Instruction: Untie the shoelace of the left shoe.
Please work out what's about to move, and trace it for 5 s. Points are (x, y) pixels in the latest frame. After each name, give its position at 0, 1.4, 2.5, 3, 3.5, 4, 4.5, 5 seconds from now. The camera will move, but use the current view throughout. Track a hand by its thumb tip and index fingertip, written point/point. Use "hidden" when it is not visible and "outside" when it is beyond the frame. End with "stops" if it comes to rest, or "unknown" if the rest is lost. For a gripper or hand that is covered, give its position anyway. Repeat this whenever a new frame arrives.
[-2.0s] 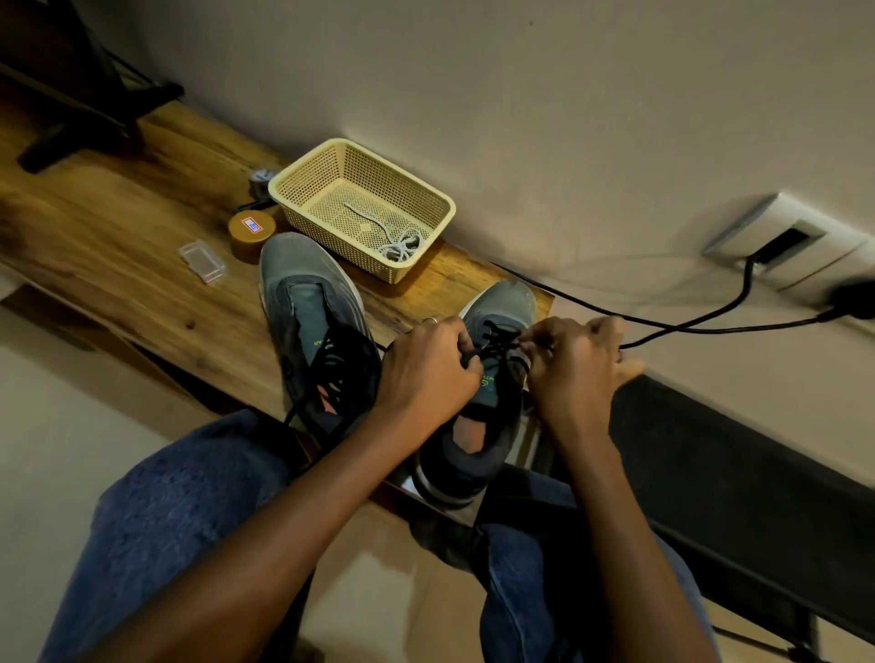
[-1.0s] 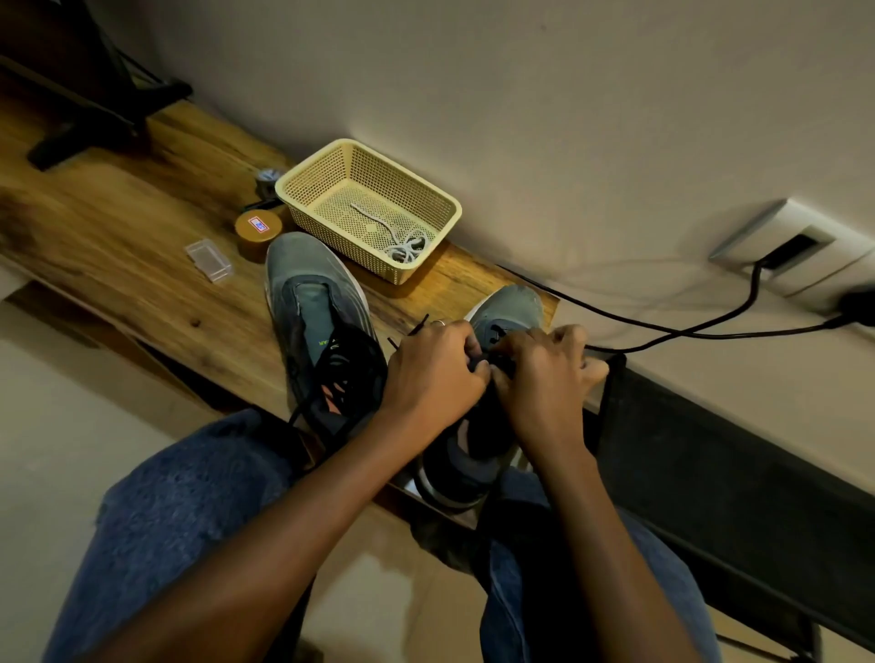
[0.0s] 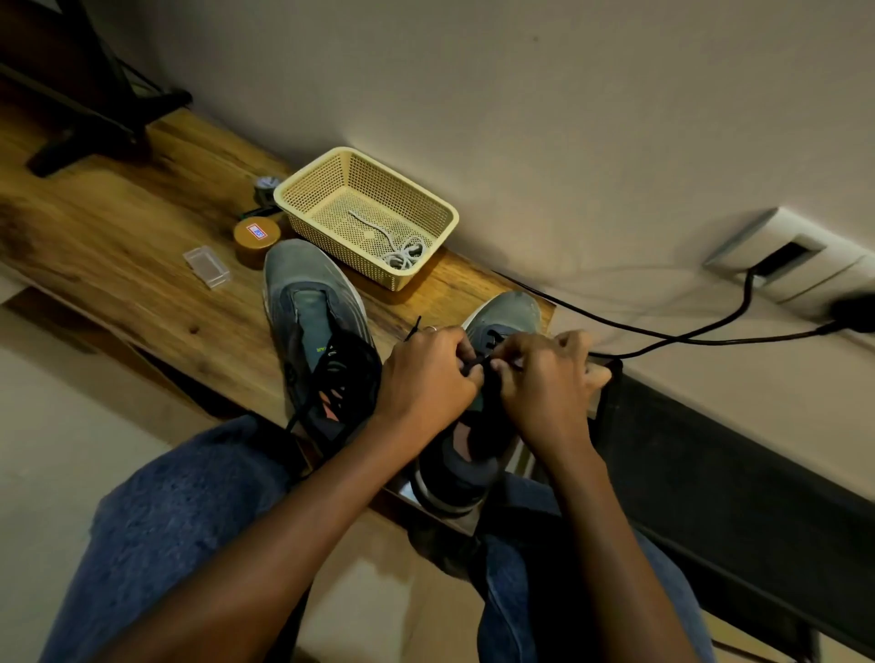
left hand: (484, 362)/(474, 356) (483, 360)/(475, 358) (503, 361)/(506, 336) (486, 342)/(481, 341) (506, 357)/(505, 341) (492, 331)/(487, 330) (508, 336)/(497, 337) (512, 364)/(510, 341)
right hand: (497, 357)/(499, 351) (541, 352)/(530, 337) (529, 358)/(527, 350) (503, 379)/(510, 366) (500, 377)/(509, 360) (512, 382)/(516, 368) stops

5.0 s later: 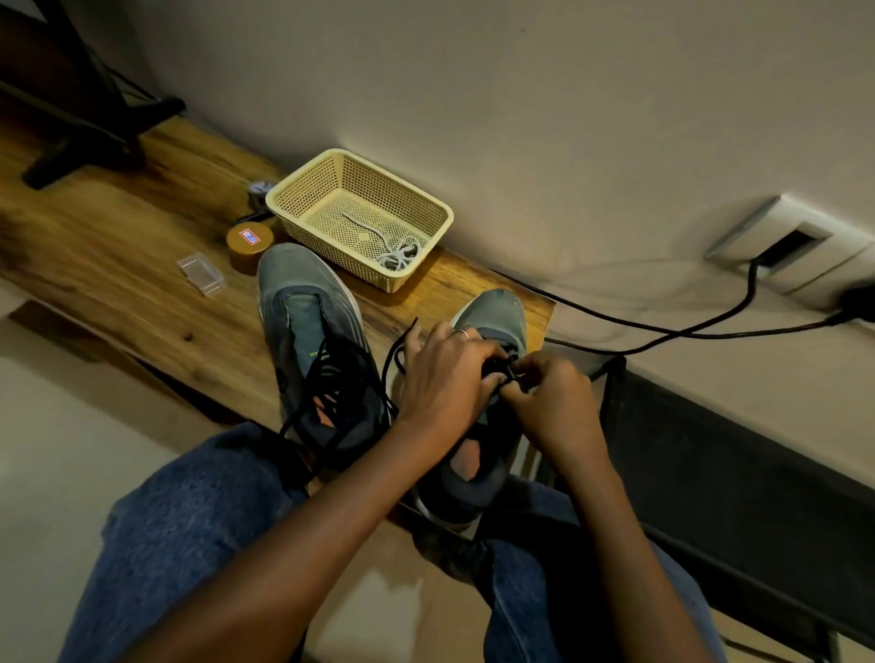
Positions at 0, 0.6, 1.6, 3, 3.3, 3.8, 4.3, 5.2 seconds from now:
left hand: (508, 363)/(506, 340) (487, 354)/(477, 312) (498, 363)/(505, 330) (505, 361)/(506, 333) (503, 339)/(495, 339) (500, 352)/(495, 348) (503, 360)/(502, 345) (481, 326)/(479, 322)

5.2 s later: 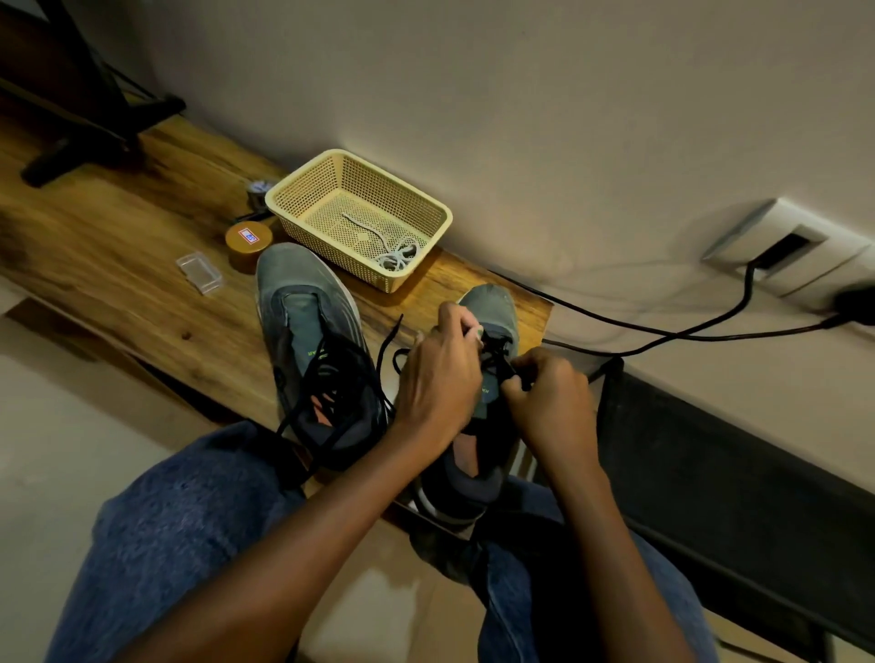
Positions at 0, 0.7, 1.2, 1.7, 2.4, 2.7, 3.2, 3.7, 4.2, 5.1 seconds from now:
left hand: (477, 327)/(475, 323) (499, 356)/(482, 360) (448, 310)/(440, 305) (484, 375)/(460, 350) (469, 378)/(460, 366) (464, 378)/(468, 359) (453, 367)/(456, 352) (446, 367)/(448, 350) (445, 367)/(446, 350) (447, 377)/(446, 359)
right hand: (512, 373)/(508, 362) (506, 371)/(504, 365) (508, 372)/(508, 353) (482, 374)/(489, 353) (498, 358)/(505, 345) (494, 355)/(501, 348) (471, 352)/(479, 341) (471, 343)/(473, 337) (487, 321)/(483, 330) (470, 356)/(482, 343)

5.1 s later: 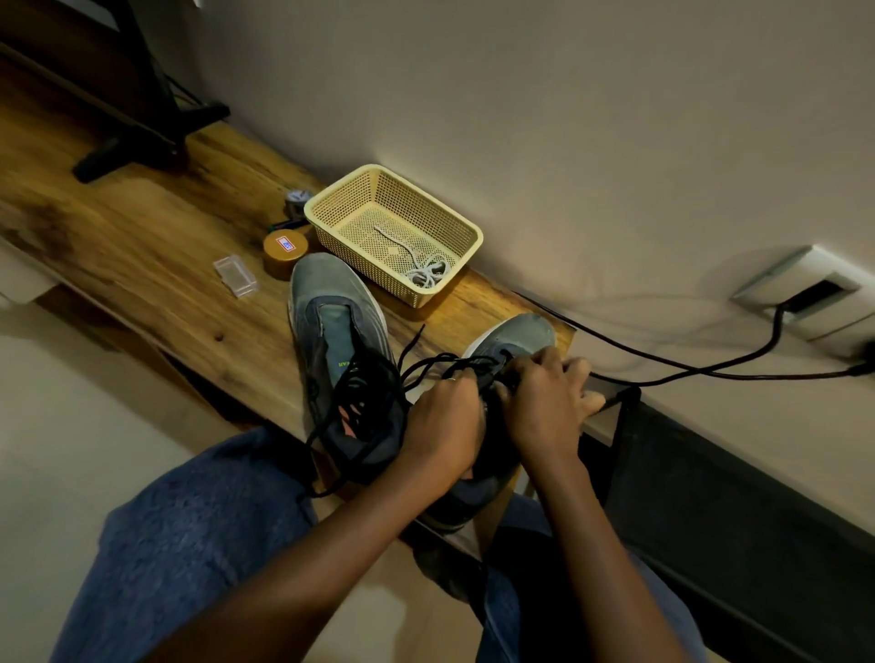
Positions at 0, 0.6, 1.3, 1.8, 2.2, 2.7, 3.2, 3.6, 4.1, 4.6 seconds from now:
right hand: (496, 377)/(508, 364) (498, 368)/(496, 357) (543, 351)/(545, 352) (517, 345)/(509, 363) (511, 363)/(501, 384) (517, 350)/(510, 366) (502, 350)/(511, 370) (499, 358)/(506, 378) (503, 357)/(503, 374) (519, 345)/(514, 361)

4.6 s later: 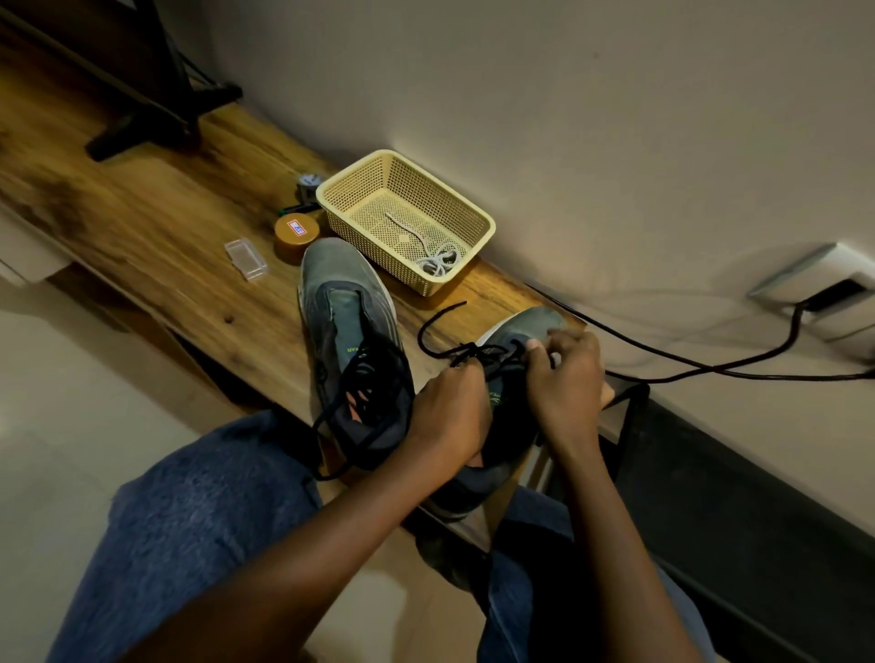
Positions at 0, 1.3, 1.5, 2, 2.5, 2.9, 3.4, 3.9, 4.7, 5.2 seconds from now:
left hand: (479, 381)/(477, 371) (479, 399)/(473, 376) (479, 379)/(475, 369) (478, 379)/(476, 368) (477, 382)/(473, 371) (485, 381)/(478, 367) (486, 380)/(480, 366) (516, 345)/(511, 308) (512, 333)/(508, 337) (528, 341)/(522, 347)
right hand: (533, 338)/(526, 354) (552, 333)/(548, 326) (499, 362)/(512, 353) (513, 350)/(518, 363) (516, 352)/(524, 362) (507, 348)/(521, 353) (588, 338)/(574, 345) (574, 368)/(591, 338) (537, 386)/(533, 372) (539, 381)/(533, 362)

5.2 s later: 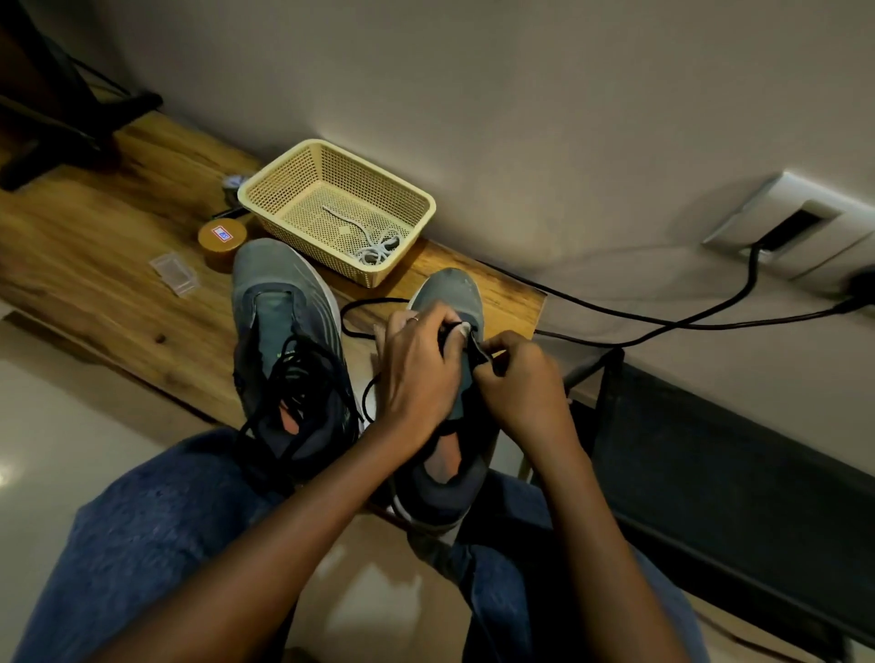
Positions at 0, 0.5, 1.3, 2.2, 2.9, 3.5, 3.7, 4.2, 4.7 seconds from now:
left hand: (464, 321)/(461, 328) (452, 318)/(456, 336) (458, 332)/(455, 331) (449, 322)/(452, 322) (461, 335)/(456, 328) (453, 321)/(448, 326) (442, 312)/(441, 324) (452, 324)/(449, 325) (453, 326)/(451, 321)

